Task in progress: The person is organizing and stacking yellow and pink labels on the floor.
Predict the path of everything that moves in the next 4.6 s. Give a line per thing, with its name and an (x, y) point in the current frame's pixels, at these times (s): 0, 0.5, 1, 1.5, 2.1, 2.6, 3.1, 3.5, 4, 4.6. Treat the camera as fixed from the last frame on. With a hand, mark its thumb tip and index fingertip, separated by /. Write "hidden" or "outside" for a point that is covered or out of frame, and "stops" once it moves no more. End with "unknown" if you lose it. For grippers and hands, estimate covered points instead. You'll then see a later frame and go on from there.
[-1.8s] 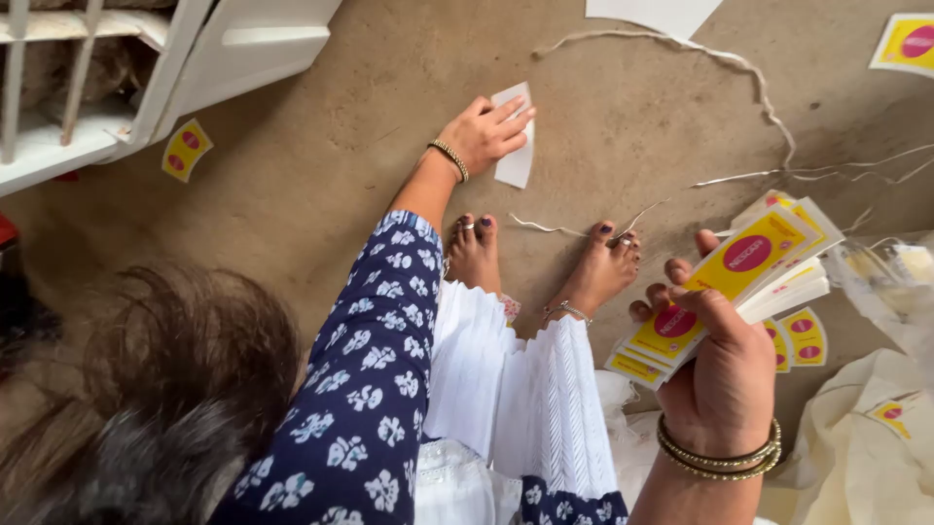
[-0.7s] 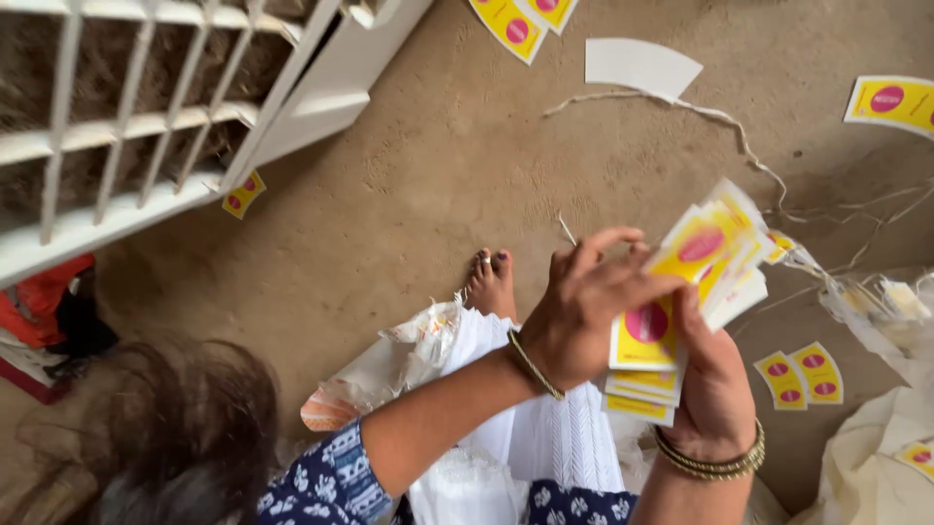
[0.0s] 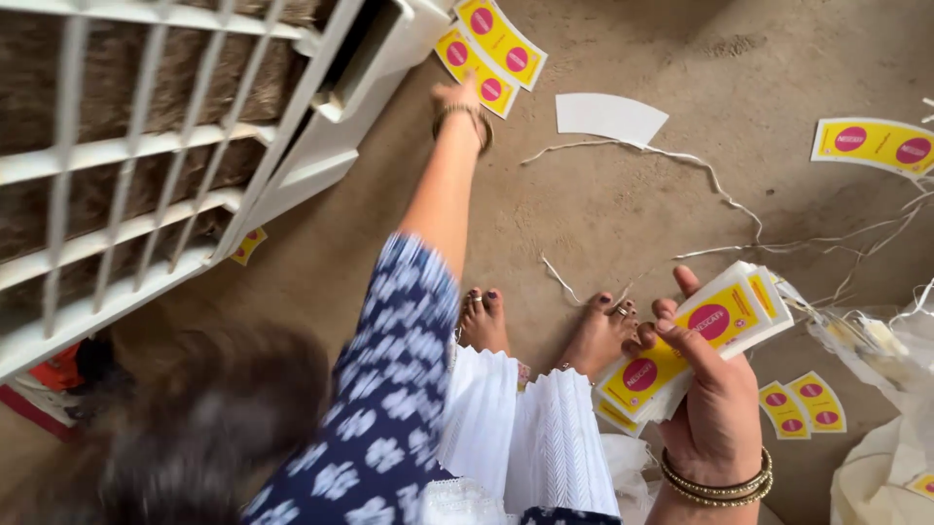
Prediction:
stack of yellow and pink labels: (693, 343) (742, 303) (823, 332) (820, 416) (744, 441) (770, 459) outside outside outside outside
pair of yellow and pink labels: (490, 55) (494, 49) (653, 295) (674, 362) (656, 391) (697, 390) hidden hidden hidden hidden
yellow and pink label: (817, 403) (817, 403) (817, 403) (817, 403) (817, 403) (817, 403) (817, 403) (817, 403) (827, 412) outside
yellow and pink label: (782, 411) (782, 411) (782, 411) (782, 411) (782, 411) (782, 411) (782, 411) (782, 411) (782, 411) outside
left hand: (470, 64)/(449, 81) (475, 41)/(439, 61) (626, 236)/(623, 180) (619, 328)/(615, 306) (616, 364)/(639, 345) (689, 388)/(675, 304) outside (835, 446)/(883, 436) (836, 436)/(876, 433) outside
right hand: (665, 329)/(681, 273) (713, 293)/(730, 244) (797, 318)/(803, 272) (757, 383)/(795, 347) (680, 425)/(715, 387) (771, 442)/(749, 385) outside/(878, 524) outside outside outside

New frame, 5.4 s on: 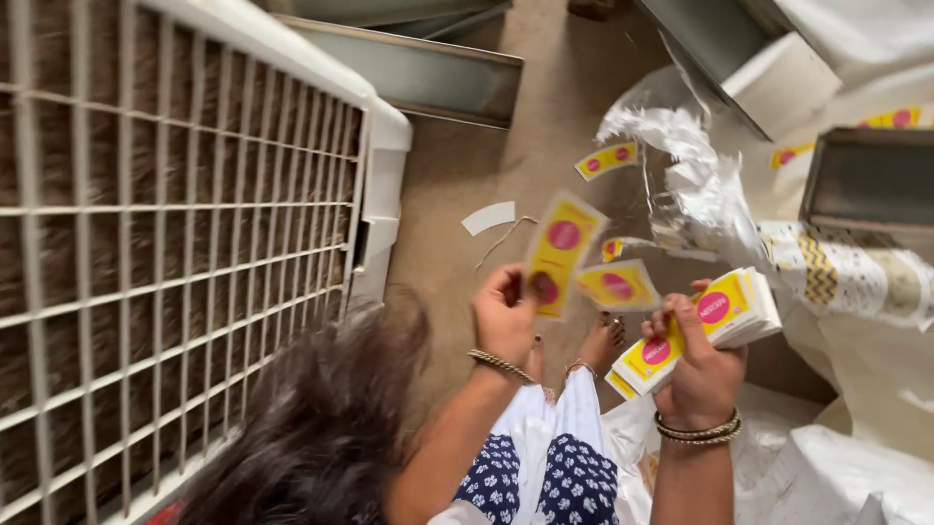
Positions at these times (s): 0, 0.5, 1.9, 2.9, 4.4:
stack of yellow and pink labels: (693, 328) (549, 256) (597, 185) (588, 223) (651, 227)
yellow and pink label: (558, 258) (510, 227) hidden hidden hidden
yellow and pink label: (619, 286) (556, 259) hidden hidden hidden
yellow and pink label with white back: (489, 217) (489, 217) (487, 211) (489, 217) (665, 277)
left hand: (549, 280)/(546, 276) (478, 231)/(487, 229) (476, 201)/(469, 190) (489, 212)/(472, 209) (596, 166)/(589, 139)
right hand: (679, 302)/(697, 284) (513, 258)/(541, 221) (591, 170)/(604, 160) (583, 211)/(595, 204) (642, 214)/(654, 212)

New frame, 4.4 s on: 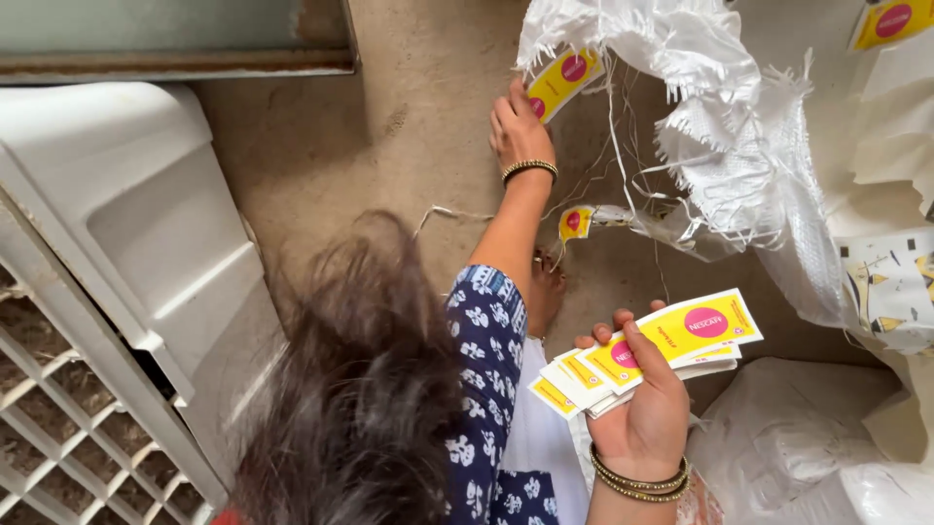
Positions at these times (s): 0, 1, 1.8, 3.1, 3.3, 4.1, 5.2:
stack of yellow and pink labels: (649, 354) (528, 467) outside (290, 455) (284, 461) outside hidden
yellow and pink label: (558, 85) (483, 441) hidden hidden hidden hidden hidden
left hand: (542, 126)/(521, 79) (463, 511)/(449, 442) outside (299, 456)/(292, 451) (293, 463)/(280, 463) outside unknown
right hand: (631, 331)/(654, 302) (527, 478)/(497, 407) outside (291, 452)/(273, 459) (280, 456)/(269, 462) outside unknown

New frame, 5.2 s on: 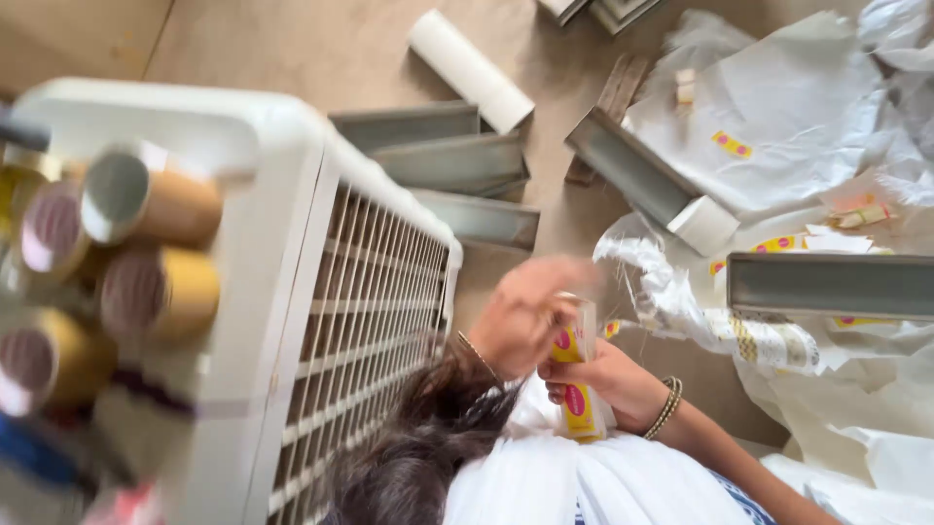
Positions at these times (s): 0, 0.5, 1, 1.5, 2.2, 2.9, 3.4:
stack of yellow and pink labels: (576, 365) (589, 213) outside outside outside outside outside
left hand: (582, 314)/(597, 290) (648, 133)/(673, 116) outside outside outside outside outside
right hand: (549, 379)/(547, 367) (575, 201)/(575, 206) outside outside outside outside outside

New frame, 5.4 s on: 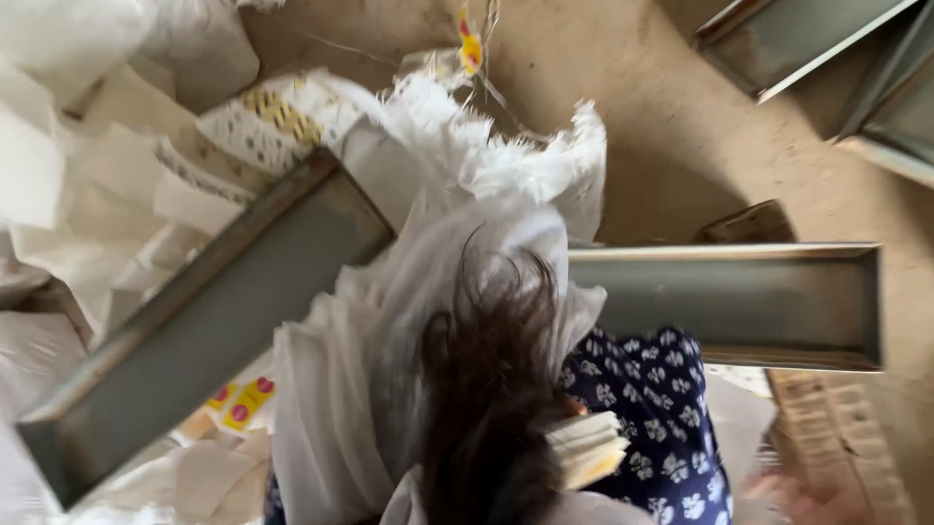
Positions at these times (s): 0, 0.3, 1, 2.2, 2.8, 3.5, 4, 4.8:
stack of yellow and pink labels: hidden hidden outside outside (353, 509) (356, 507) outside outside
right hand: (861, 395)/(847, 360) (564, 373)/(552, 341) outside outside/(402, 484) (388, 514)/(376, 500) (380, 513)/(370, 492) outside outside

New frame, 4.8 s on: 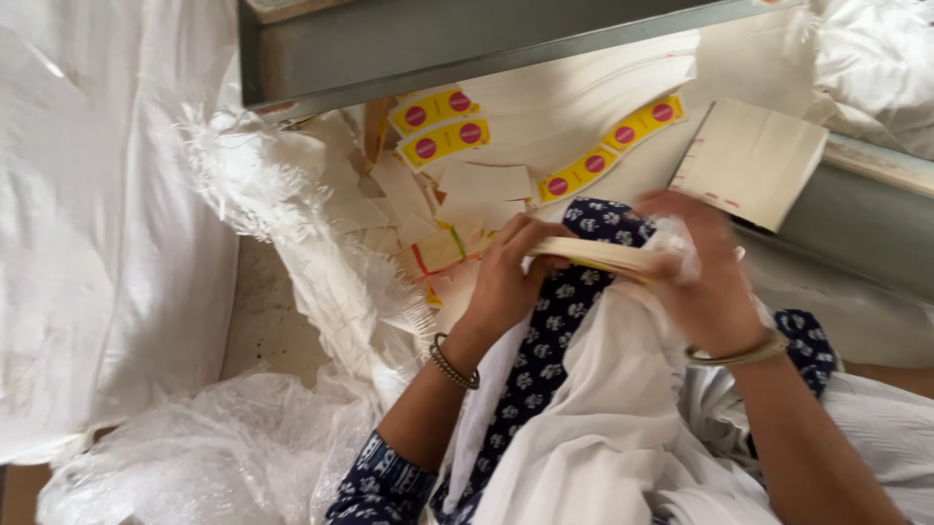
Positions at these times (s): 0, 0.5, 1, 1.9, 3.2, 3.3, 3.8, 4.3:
stack of yellow and pink labels: (595, 257) (578, 249) (561, 249) (756, 181) (811, 167) (807, 166) (798, 171) (790, 177)
left hand: (563, 261)/(569, 230) (560, 253)/(552, 225) (523, 277)/(504, 225) (736, 146)/(767, 104) (767, 224)/(810, 153) (739, 182)/(754, 121) (688, 140)/(654, 151) (775, 194)/(779, 127)
right hand: (641, 260)/(638, 215) (597, 272)/(610, 224) (594, 265)/(596, 239) (778, 204)/(806, 171) (822, 145)/(828, 139) (813, 145)/(830, 139) (798, 153)/(826, 141) (807, 154)/(809, 157)

